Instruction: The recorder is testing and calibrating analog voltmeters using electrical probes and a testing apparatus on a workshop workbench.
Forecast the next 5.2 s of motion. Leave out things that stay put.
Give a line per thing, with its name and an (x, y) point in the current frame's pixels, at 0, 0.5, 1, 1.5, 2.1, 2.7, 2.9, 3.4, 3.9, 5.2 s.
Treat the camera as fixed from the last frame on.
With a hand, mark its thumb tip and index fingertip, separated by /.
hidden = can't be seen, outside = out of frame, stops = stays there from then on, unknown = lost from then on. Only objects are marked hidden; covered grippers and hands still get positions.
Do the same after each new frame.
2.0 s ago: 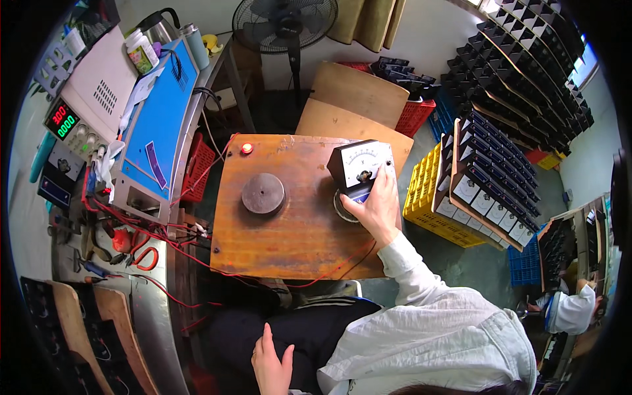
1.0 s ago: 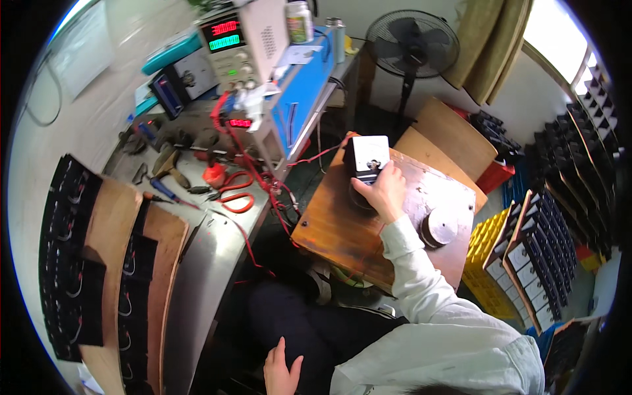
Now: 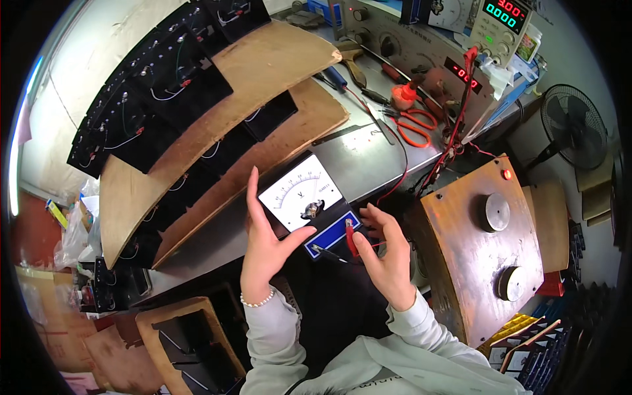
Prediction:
black analog voltmeter with white dial: (307, 204) (317, 206) (500, 247) (504, 228) (509, 224) (358, 204) (317, 201) (311, 199) (485, 241) (304, 197)
red alligator clip test lead: (352, 240) (354, 247) hidden hidden hidden (397, 250) (361, 240) (355, 231) hidden (499, 226)
black alligator clip test lead: (328, 254) (328, 254) hidden hidden hidden (373, 265) (329, 254) stops
left hand: (313, 229)/(256, 168) (322, 238)/(285, 207) (478, 266)/(507, 215) (480, 240)/(512, 203) (489, 233)/(515, 204) (357, 244)/(312, 195) (320, 223)/(273, 169) (312, 220)/(266, 169) (391, 286)/(374, 229) (309, 223)/(259, 162)
right hand: (352, 238)/(369, 206) (355, 232)/(358, 224) (459, 287)/(466, 281) (457, 286)/(460, 284) (458, 285)/(467, 276) (396, 212)/(389, 187) (356, 201)/(346, 182) (351, 245)/(367, 211) (461, 268)/(508, 249) (325, 251)/(352, 194)

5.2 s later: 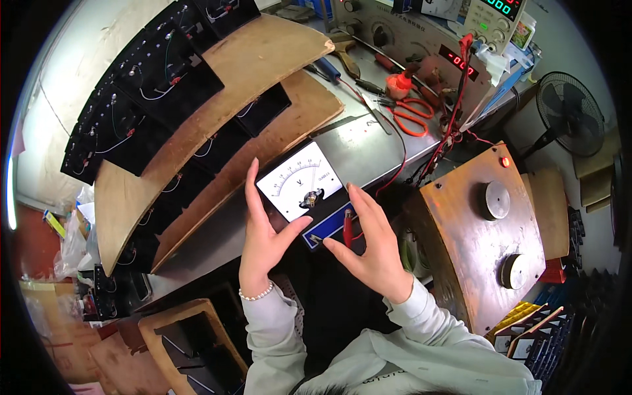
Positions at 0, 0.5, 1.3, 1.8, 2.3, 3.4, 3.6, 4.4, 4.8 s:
black analog voltmeter with white dial: (304, 192) (319, 216) (504, 184) (501, 182) (502, 184) (426, 195) (325, 194) (305, 190) (309, 193)
red alligator clip test lead: (348, 230) (348, 230) (348, 230) (348, 230) (348, 230) (406, 254) (353, 239) (354, 224) (365, 225)
left hand: (310, 218)/(257, 158) (332, 241)/(270, 194) outside (340, 394)/outside (401, 331)/(425, 336) (314, 291)/(290, 259) (310, 227)/(251, 172) (306, 216)/(256, 154) (307, 218)/(257, 160)
right hand: (327, 246)/(353, 187) (332, 264)/(359, 192) (487, 190)/(520, 197) (515, 195)/(523, 170) (507, 199)/(512, 174) (432, 221)/(456, 165) (348, 207)/(340, 141) (357, 236)/(361, 220) (362, 238)/(369, 221)

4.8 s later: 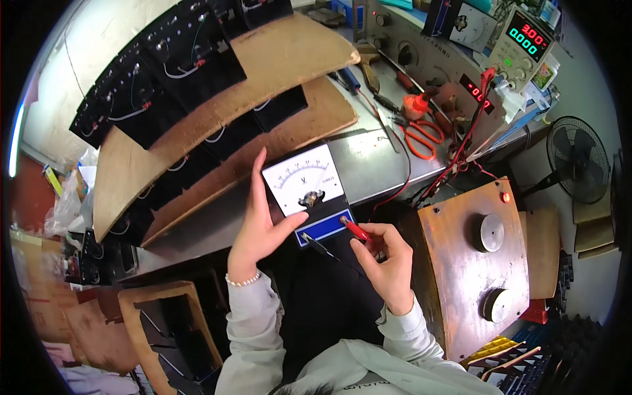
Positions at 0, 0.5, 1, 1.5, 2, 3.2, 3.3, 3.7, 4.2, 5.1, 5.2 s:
black analog voltmeter with white dial: (307, 191) (312, 190) (296, 218) outside outside hidden hidden hidden hidden hidden hidden
black analog voltmeter with white dial: (135, 107) (135, 107) (135, 107) (135, 107) (135, 107) (187, 137) (245, 182) (306, 196) (300, 198) (329, 215) (360, 239)
red alligator clip test lead: (357, 231) (361, 230) (367, 265) (372, 242) (386, 248) (376, 262) (377, 263) (334, 261) (359, 241) hidden hidden
black alligator clip test lead: (318, 246) (318, 246) (340, 265) hidden hidden (361, 258) (358, 258) (314, 252) (309, 252) stops
left hand: (301, 214)/(262, 151) (307, 217)/(264, 153) (294, 240)/(240, 216) outside outside/(143, 383) (190, 171)/(131, 133) (241, 207)/(178, 159) (303, 222)/(269, 167) (298, 224)/(258, 165) (321, 236)/(288, 175) (350, 264)/(339, 212)
right hand: (352, 243)/(361, 227) (352, 235)/(364, 225) (349, 271)/(354, 261) (358, 245)/(367, 243) (370, 250)/(376, 248) (360, 267)/(370, 260) (359, 266)/(368, 260) (326, 258)/(332, 253) (349, 244)/(364, 241) (331, 251)/(373, 196) (338, 276)/(395, 220)

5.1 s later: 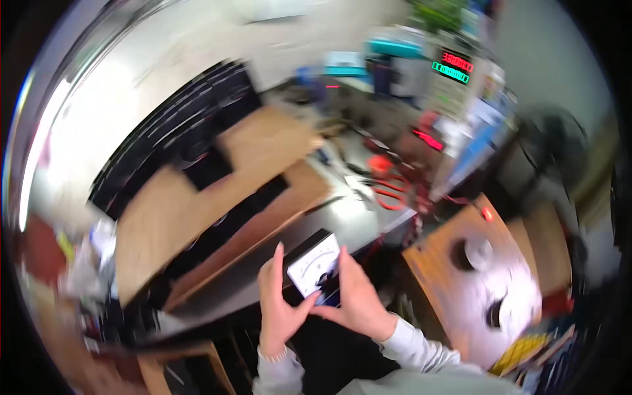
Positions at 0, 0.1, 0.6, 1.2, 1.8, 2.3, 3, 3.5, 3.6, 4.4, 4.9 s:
black analog voltmeter with white dial: (316, 269) (332, 284) (514, 295) (512, 293) (514, 291) (512, 286) (300, 255) (299, 259) (300, 258) (290, 259) (301, 283)
red alligator clip test lead: hidden hidden hidden hidden hidden hidden (335, 283) (338, 288) (338, 287) (338, 286) (345, 327)
black alligator clip test lead: (307, 302) (307, 302) (307, 302) (307, 302) (307, 302) (307, 302) (307, 302) (307, 302) (307, 302) (307, 302) (316, 331)
left hand: (314, 288)/(277, 242) (343, 306)/(321, 264) (384, 326)/(392, 296) (375, 346)/(387, 318) (372, 350)/(382, 322) (369, 334)/(372, 311) (294, 277)/(252, 230) (292, 276)/(249, 229) (293, 278)/(250, 229) (290, 276)/(246, 227) (278, 317)/(230, 304)
right hand: (326, 299)/(350, 246) (336, 319)/(375, 261) (499, 300)/(531, 304) (498, 298)/(532, 302) (497, 299)/(531, 298) (489, 297)/(526, 288) (327, 289)/(347, 246) (332, 295)/(348, 270) (332, 295)/(346, 277) (329, 291)/(342, 285) (330, 335)/(333, 325)

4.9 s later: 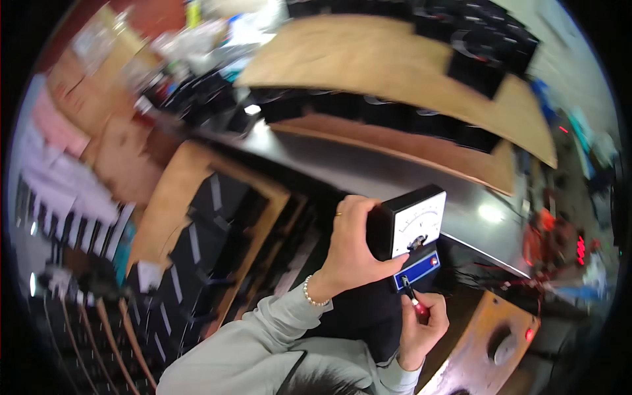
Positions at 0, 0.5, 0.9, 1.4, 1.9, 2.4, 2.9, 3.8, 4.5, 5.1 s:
black analog voltmeter with white dial: (413, 233) (124, 228) (146, 273) hidden hidden hidden hidden hidden hidden hidden
black analog voltmeter with white dial: (478, 63) (478, 63) (478, 63) (478, 63) (474, 58) (442, 53) (447, 224) (449, 227) (445, 222) (486, 341)
red alligator clip test lead: (420, 308) (429, 294) (432, 304) (375, 320) (416, 333) (374, 318) (429, 302) (433, 288) (455, 278) hidden
black alligator clip test lead: (409, 291) (416, 284) (420, 292) (421, 308) (422, 325) (429, 308) (437, 284) (435, 274) (452, 271) (452, 271)
left hand: (394, 248)/(379, 198) (116, 243)/(114, 206) (139, 259)/(140, 256) (339, 57)/(374, 18) (453, 59)/(461, 45) (439, 68)/(435, 20) (440, 240)/(451, 171) (433, 237)/(449, 163) (431, 238)/(445, 161) (389, 310)/(409, 291)
right hand: (400, 301)/(415, 297) (415, 288)/(423, 290) (416, 297)/(425, 298) (368, 320)/(380, 320) (408, 332)/(418, 333) (367, 320)/(380, 320) (419, 291)/(433, 294) (425, 285)/(439, 285) (446, 278)/(465, 274) (457, 346)/(492, 368)

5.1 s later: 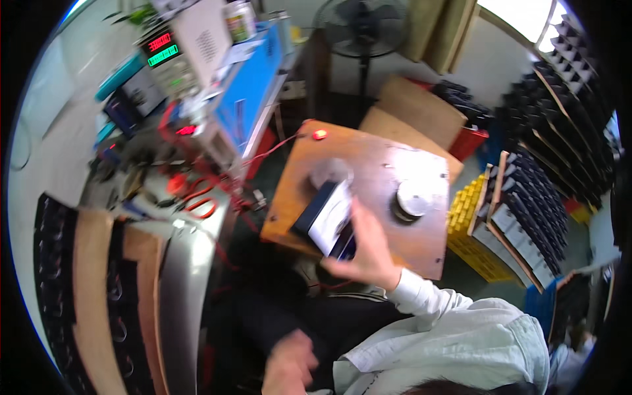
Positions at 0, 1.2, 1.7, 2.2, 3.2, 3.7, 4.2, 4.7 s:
black analog voltmeter with white dial: (328, 220) (377, 190) (197, 312) (199, 312) (221, 382) outside hidden hidden
red alligator clip test lead: hidden hidden (232, 306) (240, 310) (285, 353) (266, 316) (274, 325) hidden
black alligator clip test lead: (223, 343) (223, 343) (223, 343) (223, 343) (259, 390) (247, 351) (252, 346) (294, 318)
left hand: (296, 350)/(276, 332) (273, 335)/(249, 327) (212, 325)/(157, 322) (211, 326)/(153, 317) (236, 393)/outside outside unknown
right hand: (334, 260)/(360, 202) (363, 232)/(394, 186) (234, 317)/(209, 278) (249, 317)/(235, 296) (284, 359)/(271, 356) (259, 322)/(255, 317) (275, 330)/(267, 325) (307, 310)/(302, 304)

